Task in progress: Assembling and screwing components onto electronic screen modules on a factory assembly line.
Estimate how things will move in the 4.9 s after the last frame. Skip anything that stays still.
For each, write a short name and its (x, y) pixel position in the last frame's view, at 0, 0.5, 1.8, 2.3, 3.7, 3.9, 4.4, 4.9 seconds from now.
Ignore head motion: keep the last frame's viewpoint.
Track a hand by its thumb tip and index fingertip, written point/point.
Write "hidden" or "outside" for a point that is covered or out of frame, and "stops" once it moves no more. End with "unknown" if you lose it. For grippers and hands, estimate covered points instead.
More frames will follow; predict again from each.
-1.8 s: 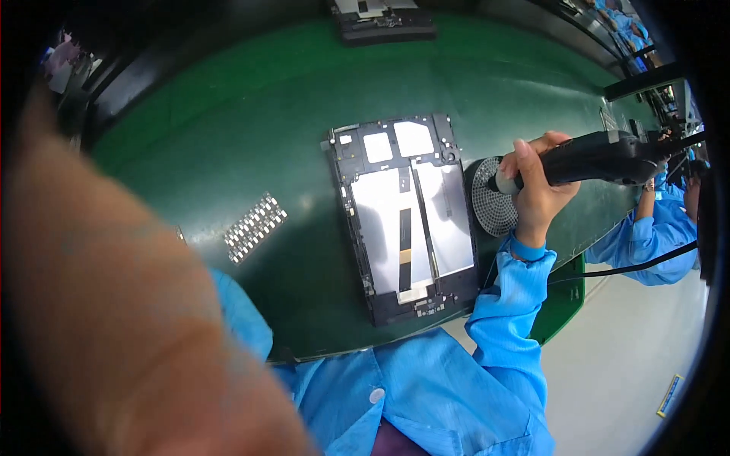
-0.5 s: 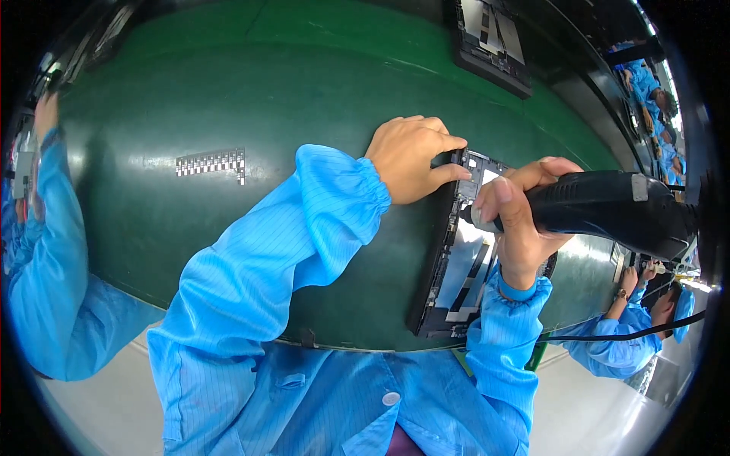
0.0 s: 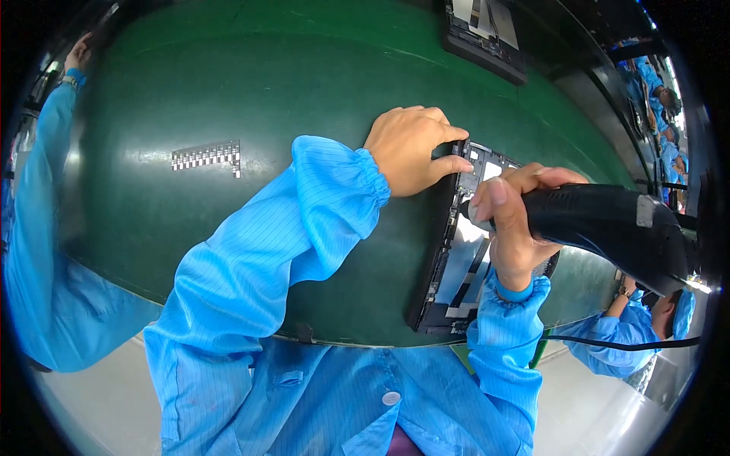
black electric screwdriver: (593, 222) (600, 299) (577, 300) (590, 270) (595, 238) stops
black-framed screen module: (468, 245) (483, 243) outside outside stops
black-framed screen module: (485, 34) (485, 34) (485, 34) (485, 34) (454, 154) (445, 197) (474, 207) (474, 207)
strip of small circuit boards: (321, 182) (321, 182) (321, 182) (321, 182) (321, 182) (321, 182) (333, 134) (387, 178)
left hand: (464, 169)/(459, 135) (422, 212)/(435, 185) (238, 21)/(252, 14) (365, 201)/(380, 128) (428, 252)/(463, 214) (424, 300)/(443, 271) (333, 156)/(322, 131) (388, 184)/(387, 157)
right hand: (486, 182)/(544, 163) (566, 317)/(591, 268) (518, 326)/(536, 289) (540, 285)/(578, 216) (596, 264)/(574, 211) stops

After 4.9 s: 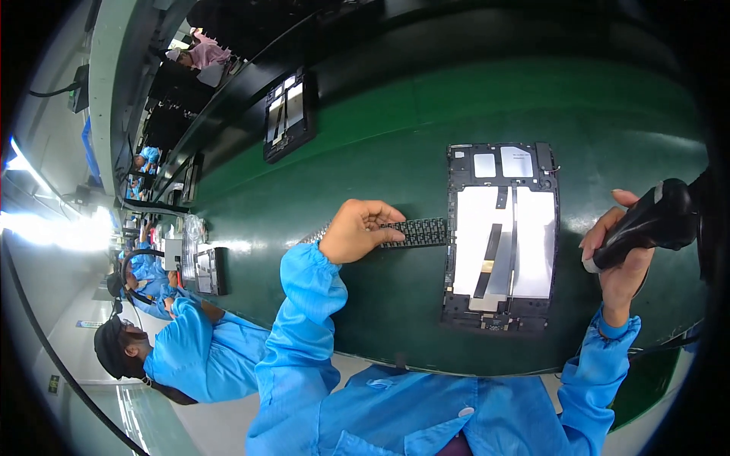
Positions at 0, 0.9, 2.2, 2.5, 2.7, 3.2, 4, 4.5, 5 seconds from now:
black electric screwdriver: (644, 225) (689, 228) (689, 225) (684, 221) (684, 231) (699, 258) (550, 117) (536, 118) (538, 122)
black-framed screen module: (500, 237) (500, 237) (500, 237) (506, 228) (535, 223) (530, 228) stops
strip of small circuit boards: (411, 234) (411, 221) (413, 211) stops
left hand: (403, 239)/(401, 218) (390, 222)/(392, 219) (440, 283)/(435, 280) (494, 332)/(498, 326) (522, 330)/(527, 326) (488, 200)/(488, 194) stops
right hand: (647, 256)/(612, 187) (670, 259)/(656, 180) (634, 210)/(656, 193) (633, 207)/(656, 187) (643, 212)/(664, 193) (667, 223)/(690, 196) (473, 152)/(492, 104) (464, 154)/(482, 111) (460, 161)/(480, 120)

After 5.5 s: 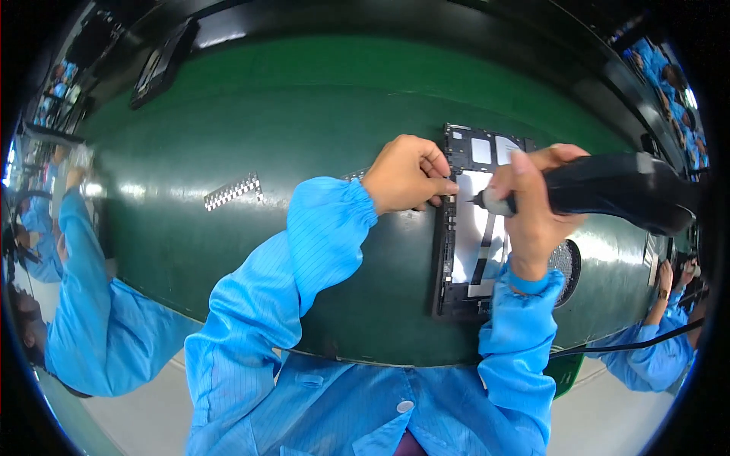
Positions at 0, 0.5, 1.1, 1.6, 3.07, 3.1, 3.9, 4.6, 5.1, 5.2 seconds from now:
black electric screwdriver: (595, 188) (637, 270) (632, 252) (641, 229) (607, 188) (606, 188) (586, 129) (575, 122) stops
left hand: (456, 189)/(445, 181) (440, 184)/(428, 175) (438, 182)/(425, 172) (454, 203)/(454, 188) (468, 224)/(460, 213) (468, 224)/(460, 213) (436, 151)/(431, 143) (440, 156)/(438, 147) stops
right hand: (519, 158)/(558, 138) (612, 239)/(630, 234) (590, 224)/(610, 219) (600, 202)/(626, 180) (515, 170)/(556, 133) (514, 170)/(555, 133) (490, 124)/(519, 96) (480, 121)/(509, 96) (461, 131)/(491, 103) (465, 130)/(496, 97)

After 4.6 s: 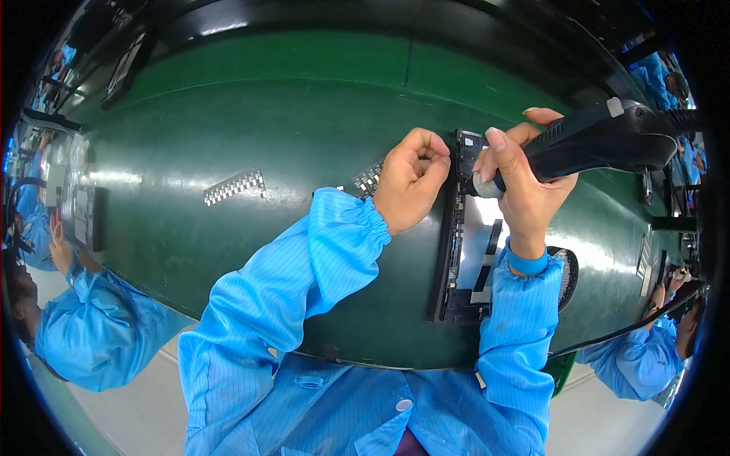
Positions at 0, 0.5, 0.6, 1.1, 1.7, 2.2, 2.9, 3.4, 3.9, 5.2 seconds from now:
black electric screwdriver: (584, 142) (583, 147) (583, 145) (571, 147) (635, 268) (616, 283) (563, 242) (546, 233) (541, 230) (592, 256)
black-framed screen module: (482, 230) (482, 230) (482, 230) (482, 230) (497, 226) (490, 93) (661, 75) stops
left hand: (445, 160)/(444, 151) (446, 161)/(446, 152) (447, 162)/(446, 153) (449, 161)/(449, 153) (469, 284)/(479, 279) (473, 170)/(488, 147) (551, 10)/outside unknown
right hand: (491, 133)/(521, 109) (471, 141)/(504, 115) (476, 141)/(508, 109) (597, 189)/(519, 98) (617, 246)/(643, 208) (567, 280)/(605, 234) (520, 247)/(541, 228) (514, 244)/(530, 233) (512, 243)/(527, 229) (564, 248)/(583, 236)

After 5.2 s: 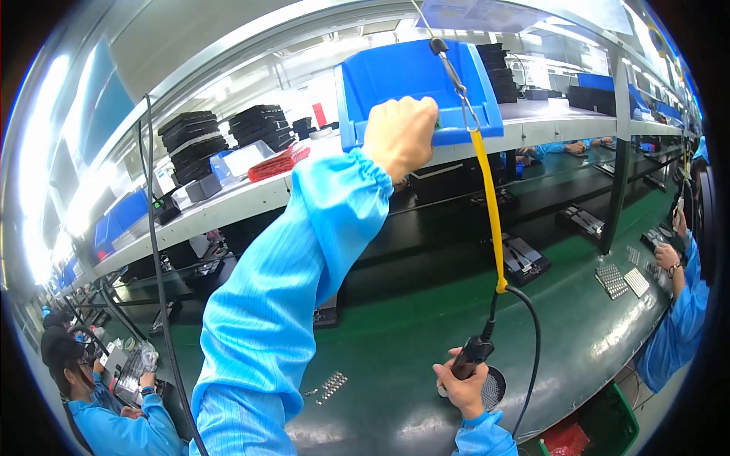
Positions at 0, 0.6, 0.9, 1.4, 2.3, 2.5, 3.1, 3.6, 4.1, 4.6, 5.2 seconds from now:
black electric screwdriver: (470, 358) (484, 354) (486, 351) (480, 352) (455, 366) (458, 368) (457, 362) (464, 361) stops
large panel of circuit boards: hidden (426, 128) (426, 128) hidden hidden hidden hidden hidden hidden (418, 55) (238, 111)
left hand: (416, 134)/(419, 124) (421, 163)/(425, 153) (419, 168)/(427, 160) (415, 131)/(408, 107) (393, 102)/(379, 101) (376, 90)/(363, 90) (384, 90)/(372, 93) (388, 86)/(382, 89) (389, 82)/(383, 87) (404, 49)/(396, 49) (233, 113)/(229, 114)
right hand: (436, 369)/(450, 354) (450, 359)/(466, 345) (453, 357)/(468, 344) (447, 360)/(461, 347) (426, 374)/(442, 368) (428, 377)/(443, 371) (432, 372)/(446, 365) (437, 372)/(451, 364) (436, 372)/(448, 362) (433, 372)/(448, 365) (434, 376)/(446, 359)

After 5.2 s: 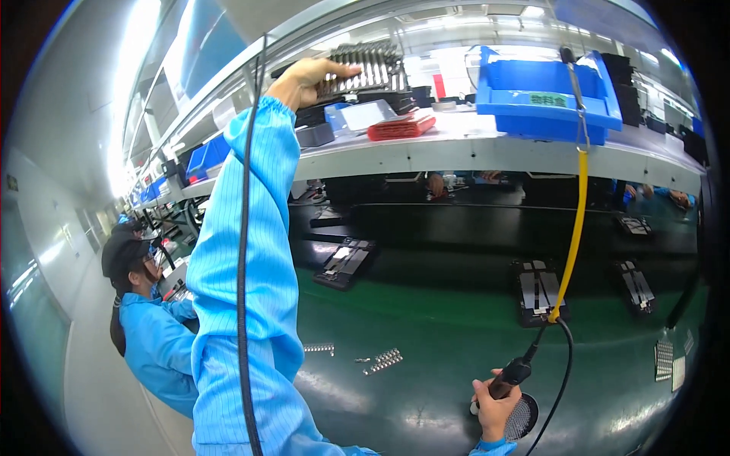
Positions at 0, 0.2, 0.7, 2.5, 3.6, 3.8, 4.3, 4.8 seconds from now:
black electric screwdriver: (508, 380) (503, 378) (507, 378) (510, 395) (532, 397) (558, 397) (552, 397) (549, 397)
black-framed screen module: (540, 292) (540, 292) (540, 292) (540, 292) (498, 299) (478, 345) (459, 378) (459, 378)
single small circuit board: (363, 360) (363, 360) (363, 360) (363, 360) (363, 360) (363, 360) (363, 360) (380, 365)
large panel of circuit boards: (363, 71) (327, 112) (339, 132) hidden hidden hidden hidden hidden
left hand: (357, 72)/(353, 71) (323, 107)/(319, 104) (334, 125)/(333, 125) (422, 423)/(435, 433) (485, 331)/(493, 308) (461, 389)/(473, 361) (387, 371)/(377, 361) (379, 367)/(374, 364)
right hand: (474, 382)/(493, 371) (471, 382)/(490, 371) (475, 382)/(495, 370) (466, 400)/(492, 378) (493, 399)/(521, 381) (519, 397)/(543, 377) stops

